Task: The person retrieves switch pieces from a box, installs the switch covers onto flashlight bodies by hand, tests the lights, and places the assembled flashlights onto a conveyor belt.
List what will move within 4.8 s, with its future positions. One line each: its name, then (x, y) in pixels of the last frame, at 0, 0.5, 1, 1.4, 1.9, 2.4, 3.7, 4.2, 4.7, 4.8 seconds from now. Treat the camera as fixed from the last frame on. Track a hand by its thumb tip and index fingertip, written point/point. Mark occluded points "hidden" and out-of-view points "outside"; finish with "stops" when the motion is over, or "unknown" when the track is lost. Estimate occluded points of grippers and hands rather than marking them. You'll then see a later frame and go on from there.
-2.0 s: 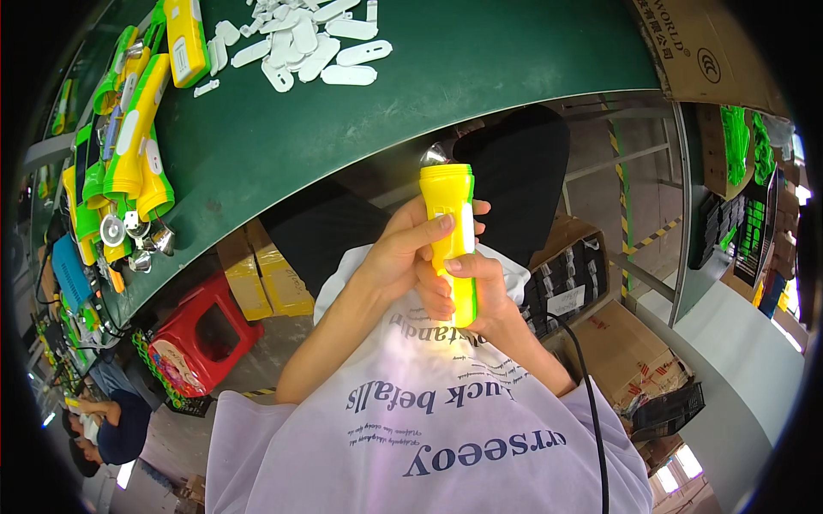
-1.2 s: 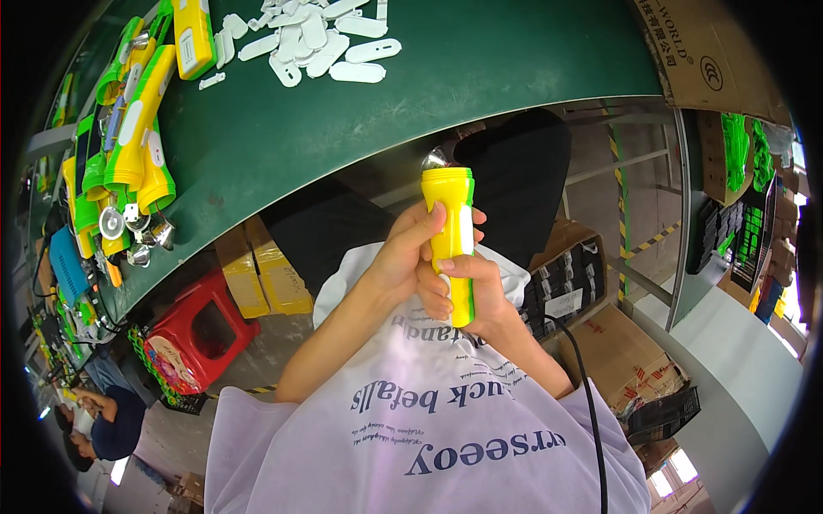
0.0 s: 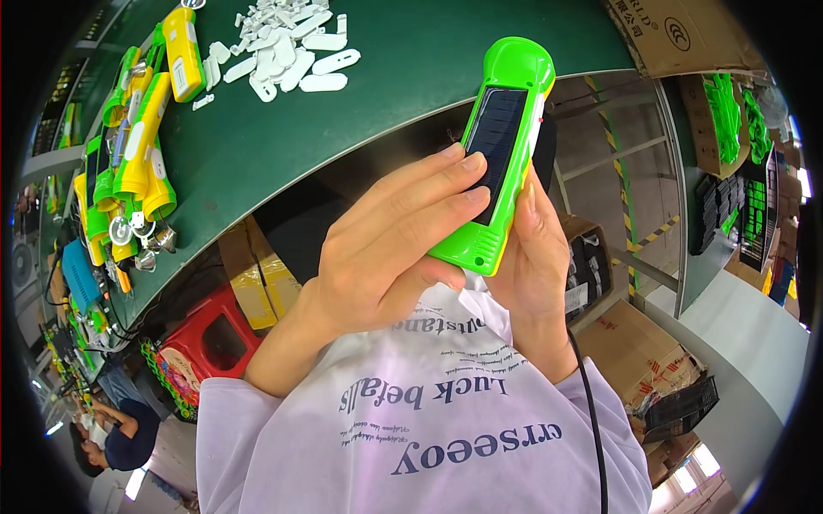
green and yellow flashlight: (498, 154) (497, 130) (476, 106) (370, 203) (312, 16) (135, 13) (115, 29) stops
green and yellow flashlight: hidden hidden hidden hidden hidden hidden outside (376, 177) (370, 166) (383, 151)
left hand: (473, 287)/(474, 191) (469, 261)/(444, 170) (419, 226)/(420, 192) (369, 230)/(341, 171) (326, 106)/(295, 49) (136, 10)/(141, 23) outside (343, 197)/(407, 150) (366, 226)/(296, 103) (380, 228)/(323, 153)
right hand: (533, 191)/(488, 126) (498, 196)/(477, 122) (433, 161)/(436, 129) (408, 232)/(391, 178) outside (510, 59)/(514, 49) (499, 53)/(503, 42) (438, 123)/(340, 139) (400, 153)/(362, 131) (407, 151)/(376, 122)

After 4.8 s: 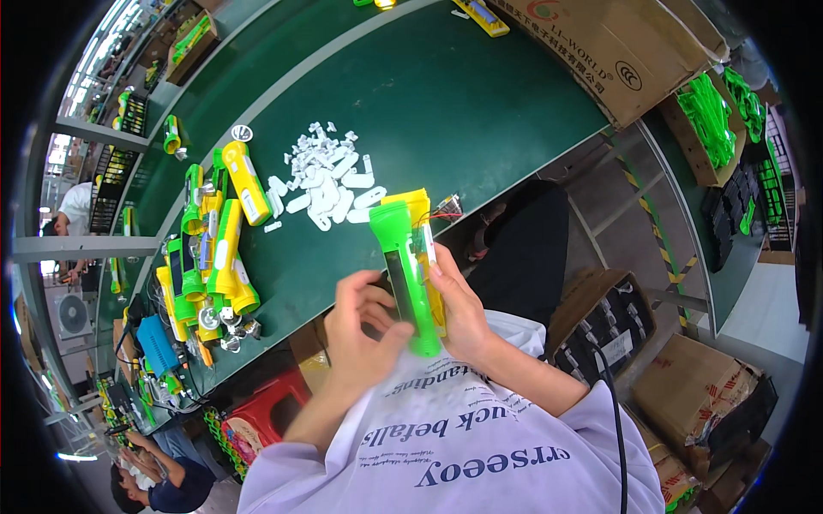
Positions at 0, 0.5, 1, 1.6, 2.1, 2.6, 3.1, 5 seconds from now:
green and yellow flashlight: (411, 272) (428, 292) (471, 311) (452, 308) (427, 298) (432, 292) (433, 283) (466, 293)
left hand: (416, 322)/(374, 272) (435, 319)/(427, 281) (479, 336)/(492, 304) (464, 342)/(448, 302) (430, 344)/(405, 282) (431, 336)/(408, 272) (439, 329)/(414, 268) (472, 301)/(448, 300)
right hand: (431, 264)/(408, 243) (438, 290)/(443, 253) (475, 314)/(493, 257) (480, 300)/(467, 255) (449, 306)/(425, 269) (437, 312)/(424, 267) (431, 305)/(426, 265) (435, 318)/(471, 270)

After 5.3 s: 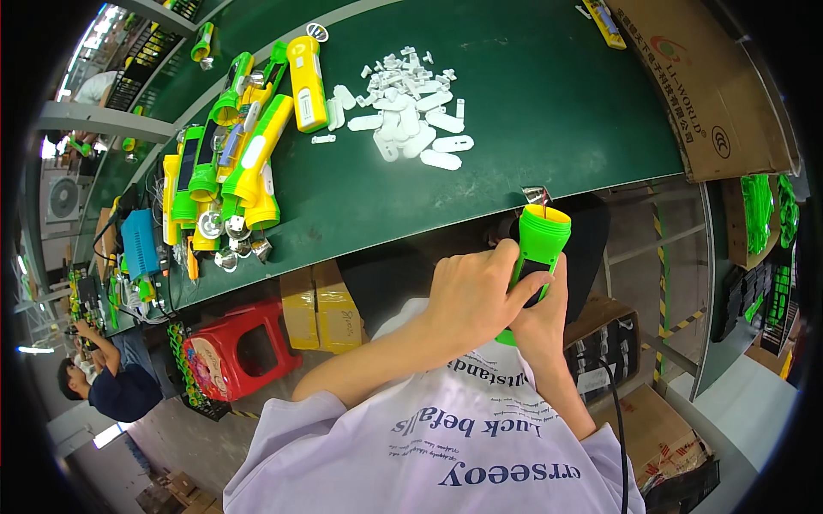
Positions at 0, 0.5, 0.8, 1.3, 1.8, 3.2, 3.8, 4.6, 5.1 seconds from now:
green and yellow flashlight: (531, 270) (566, 276) (560, 277) (550, 276) (544, 279) (541, 289) (553, 288) (534, 283) (537, 290)
white oval plastic cover: hidden (370, 125) (366, 148) (370, 192) (364, 191) (529, 274) (544, 273) (522, 273) (536, 272)
left hand: (538, 279)/(504, 277) (365, 130)/(364, 121) (356, 146)/(357, 144) (376, 194)/(367, 171) (361, 202)/(368, 180) (524, 286)/(527, 251) (533, 291)/(541, 277) (535, 269)/(525, 266) (553, 308)/(534, 266)
right hand: (495, 292)/(528, 250) (524, 298)/(557, 254) (519, 299)/(549, 258) (509, 302)/(537, 257) (507, 308)/(533, 259) (506, 321)/(530, 259) (514, 324)/(534, 264) (500, 308)/(522, 276) (494, 316)/(526, 291)

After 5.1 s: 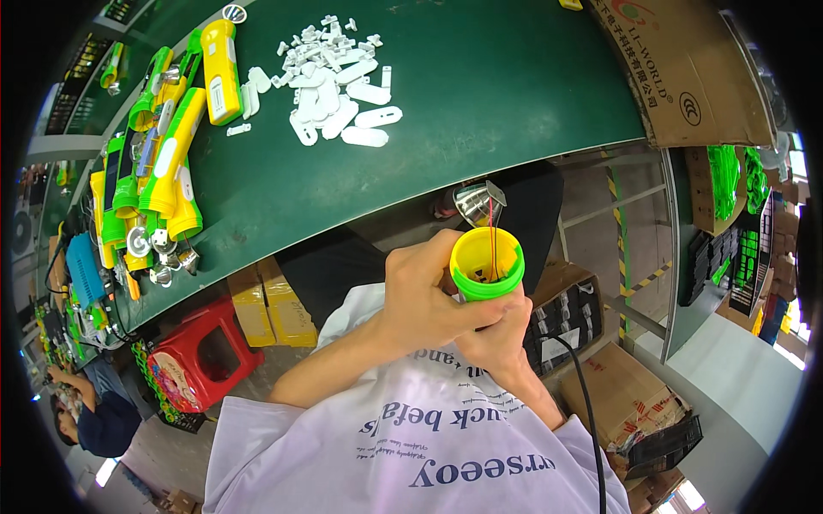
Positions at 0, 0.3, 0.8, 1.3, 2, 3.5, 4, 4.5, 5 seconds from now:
green and yellow flashlight: (487, 276) (484, 274) (498, 251) (519, 264) (514, 283) (509, 280) (515, 281) (503, 290) (470, 302)
white oval plastic cover: (484, 257) (494, 256) (510, 255) (538, 264) (534, 277) (527, 277) (532, 273) (517, 282) (478, 289)
left hand: (507, 299)/(482, 251) (513, 276)/(478, 250) (474, 220)/(452, 184) (291, 88)/(285, 82) (492, 280)/(500, 262) (494, 260)/(490, 250) (505, 249)/(497, 229) (512, 272)/(516, 259) (467, 266)/(477, 281)
right hand: (443, 306)/(476, 276) (446, 304)/(474, 259) (449, 297)/(472, 234) (471, 321)/(480, 238) (485, 360)/(464, 296) (478, 356)/(458, 286) (490, 353)/(468, 307) (477, 365)/(458, 318) (462, 341)/(446, 311)

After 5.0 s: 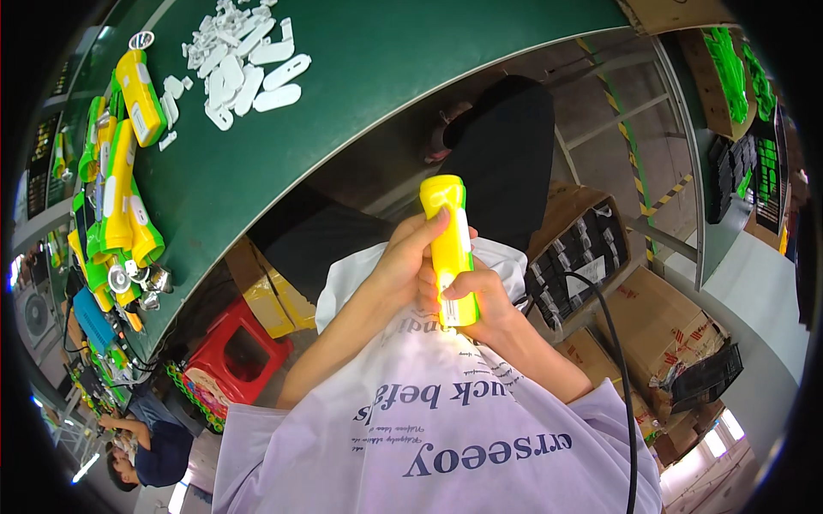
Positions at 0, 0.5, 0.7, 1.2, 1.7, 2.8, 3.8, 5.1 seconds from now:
green and yellow flashlight: (450, 251) (425, 254) (423, 254) (426, 253) (431, 252) (81, 78) (88, 67) (88, 67)
white oval plastic cover: (463, 233) (440, 234) (439, 233) (442, 233) (449, 232) hidden hidden hidden
left hand: (443, 209)/(463, 223) (418, 220)/(445, 213) (419, 222)/(443, 220) (420, 218)/(446, 221) (417, 214)/(441, 219) (88, 70)/(90, 96) outside outside
right hand: (452, 298)/(430, 265) (431, 293)/(413, 265) (431, 294)/(413, 265) (433, 294)/(414, 266) (436, 298)/(418, 258) (481, 48)/(484, 41) (476, 64)/(473, 50) (475, 59)/(469, 43)

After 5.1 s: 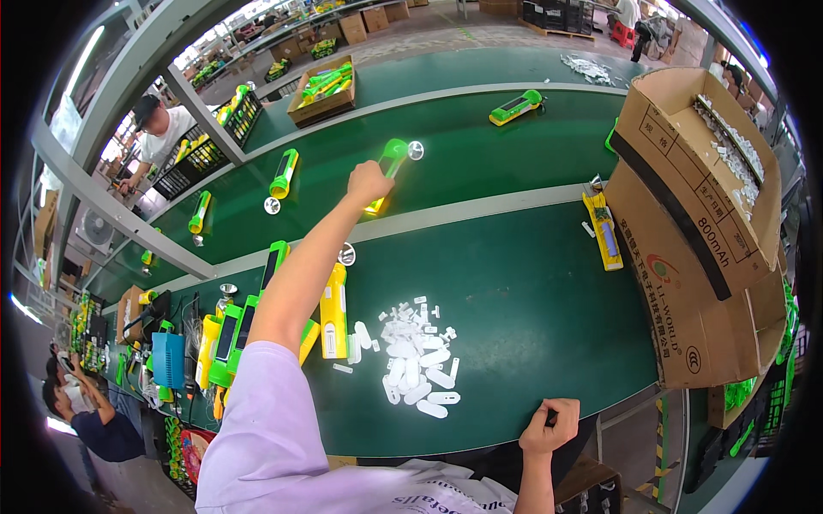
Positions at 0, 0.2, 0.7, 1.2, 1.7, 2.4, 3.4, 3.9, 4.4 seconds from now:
green and yellow flashlight: (386, 176) (387, 175) (485, 305) (474, 471) (460, 479) stops
left hand: (389, 185)/(376, 181) (390, 185)/(376, 178) (458, 338)/(449, 307) (457, 500)/(462, 466) (453, 508)/(458, 472) (456, 503)/(462, 470) (459, 505)/(463, 473) (458, 509)/(467, 473) (455, 504)/(463, 478)
right hand: (546, 410)/(547, 403) (547, 407)/(548, 402) (519, 409)/(530, 395) (478, 486)/(474, 459) (463, 494)/(460, 470) (469, 489)/(463, 467) (463, 494)/(463, 470) (460, 496)/(462, 472) (459, 495)/(457, 477)

